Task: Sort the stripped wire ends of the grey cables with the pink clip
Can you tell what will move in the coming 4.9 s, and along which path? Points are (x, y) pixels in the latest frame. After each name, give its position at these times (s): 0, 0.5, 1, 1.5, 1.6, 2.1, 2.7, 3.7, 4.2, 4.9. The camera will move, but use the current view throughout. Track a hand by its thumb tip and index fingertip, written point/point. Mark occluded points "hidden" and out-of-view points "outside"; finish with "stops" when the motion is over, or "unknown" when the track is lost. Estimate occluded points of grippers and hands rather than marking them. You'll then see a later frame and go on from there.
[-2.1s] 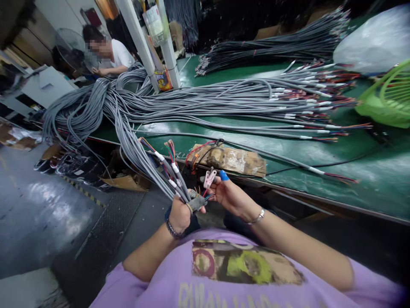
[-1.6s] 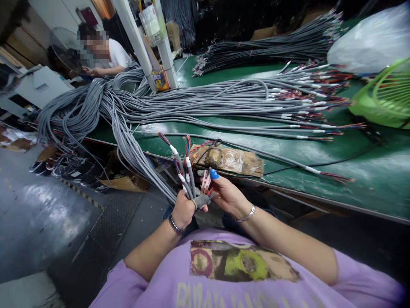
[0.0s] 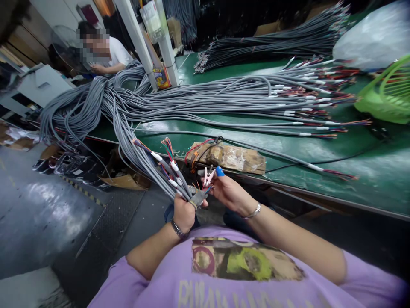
right hand: (216, 167)/(207, 178) (213, 166)/(206, 175) (217, 166)/(206, 176) (212, 169)/(205, 173) (212, 168)/(205, 174) (208, 194)/(208, 195) (207, 196)/(212, 199) (213, 167)/(205, 174) (215, 167)/(207, 176) (213, 166)/(205, 173)

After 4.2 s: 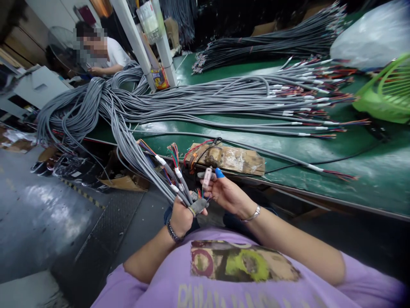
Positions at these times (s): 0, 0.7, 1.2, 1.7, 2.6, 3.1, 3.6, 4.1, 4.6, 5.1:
bunch of grey cables: (181, 192) (185, 187) (180, 192) (181, 188) (176, 192) (183, 189) (183, 189) (183, 193) (191, 191) (187, 189)
left hand: (206, 198)/(204, 208) (207, 193)/(208, 204) (204, 197)/(202, 205) (202, 193)/(204, 200) (200, 194)/(200, 202) (205, 193)/(206, 202) (205, 194)/(205, 205) (208, 198)/(206, 210) (214, 203)/(211, 209) unknown
right hand: (214, 168)/(206, 178) (211, 167)/(204, 174) (214, 168)/(205, 175) (212, 171)/(205, 174) (212, 170)/(205, 173) (211, 171)/(205, 174) (212, 169)/(204, 175) (208, 197)/(207, 198) (206, 197)/(209, 200) (217, 175)/(208, 184)

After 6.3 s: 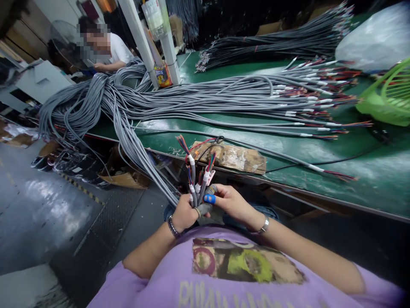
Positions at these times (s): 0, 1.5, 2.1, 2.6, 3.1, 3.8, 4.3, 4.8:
bunch of grey cables: (195, 192) (187, 184) (177, 187) (184, 184) (176, 191) (183, 189) (181, 186) (179, 188)
left hand: (215, 206)/(210, 213) (209, 191)/(207, 197) (201, 191)/(201, 196) (204, 190)/(205, 198) (201, 196)/(201, 202) (204, 197)/(204, 204) (202, 194)/(203, 199) (201, 194)/(199, 199)
right hand: (205, 198)/(208, 200) (214, 166)/(204, 173) (213, 170)/(206, 177) (212, 166)/(206, 173) (213, 171)/(205, 178) (202, 194)/(208, 198) (206, 188)/(207, 189) (205, 191)/(209, 194)

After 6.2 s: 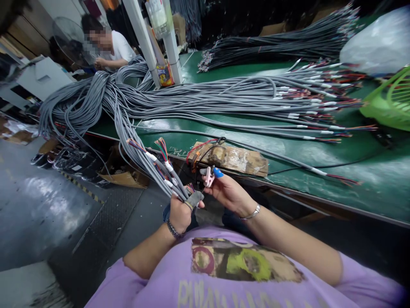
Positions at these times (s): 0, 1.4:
right hand: (214, 169)/(207, 174) (224, 170)/(215, 180)

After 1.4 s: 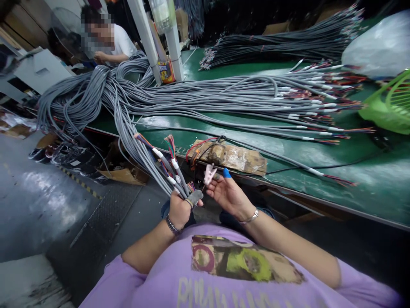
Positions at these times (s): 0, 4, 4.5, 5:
bunch of grey cables: (179, 186) (124, 174) (121, 167) (124, 166)
left hand: (200, 190)/(199, 197) (141, 168)/(135, 181) (138, 164)/(134, 173) (145, 160)/(145, 167)
right hand: (223, 169)/(213, 178) outside (167, 261)/(160, 262) outside

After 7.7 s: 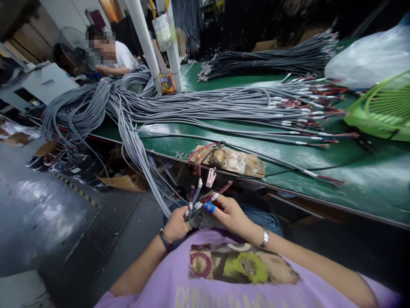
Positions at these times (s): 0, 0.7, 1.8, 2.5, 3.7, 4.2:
bunch of grey cables: (192, 208) (171, 202) (196, 199) (188, 196) (191, 183) (192, 183)
left hand: (205, 222)/(198, 221) (194, 209)/(195, 202) (214, 214)/(204, 215) (206, 200)/(206, 209) (211, 197)/(204, 200) (211, 196)/(205, 200)
right hand: (205, 206)/(204, 207) (208, 226)/(212, 232) (202, 205)/(210, 207) (207, 199)/(211, 202) (219, 169)/(209, 181) (219, 166)/(209, 179)

